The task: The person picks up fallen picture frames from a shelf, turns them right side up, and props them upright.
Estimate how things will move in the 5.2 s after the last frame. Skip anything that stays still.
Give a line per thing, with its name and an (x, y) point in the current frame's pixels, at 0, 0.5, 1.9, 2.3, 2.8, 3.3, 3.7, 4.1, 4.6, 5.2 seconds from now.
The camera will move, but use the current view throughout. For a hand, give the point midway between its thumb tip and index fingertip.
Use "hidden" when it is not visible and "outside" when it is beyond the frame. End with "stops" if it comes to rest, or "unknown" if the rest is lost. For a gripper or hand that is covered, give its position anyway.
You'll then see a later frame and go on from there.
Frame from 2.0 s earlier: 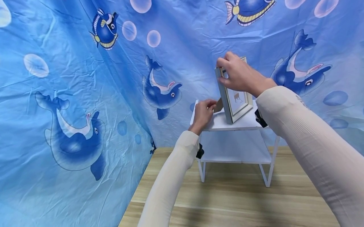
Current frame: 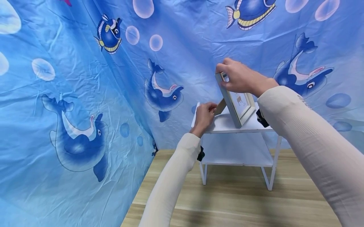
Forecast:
left hand: (215, 107) (214, 108) (215, 108) (215, 107) (215, 106) (211, 81) (217, 72) (219, 73) (220, 75) (225, 73)
right hand: (217, 79) (217, 79) (214, 80) (215, 80) (214, 80) (215, 80) (215, 74) (227, 68) (254, 85) (251, 97)

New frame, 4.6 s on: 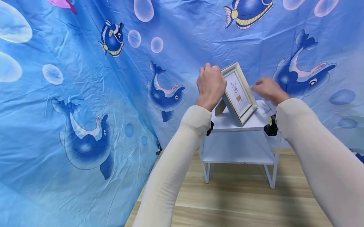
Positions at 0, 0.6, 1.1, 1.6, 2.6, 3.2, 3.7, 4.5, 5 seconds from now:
right hand: (252, 83) (251, 96) (251, 100) (252, 101) (253, 101) (254, 102) stops

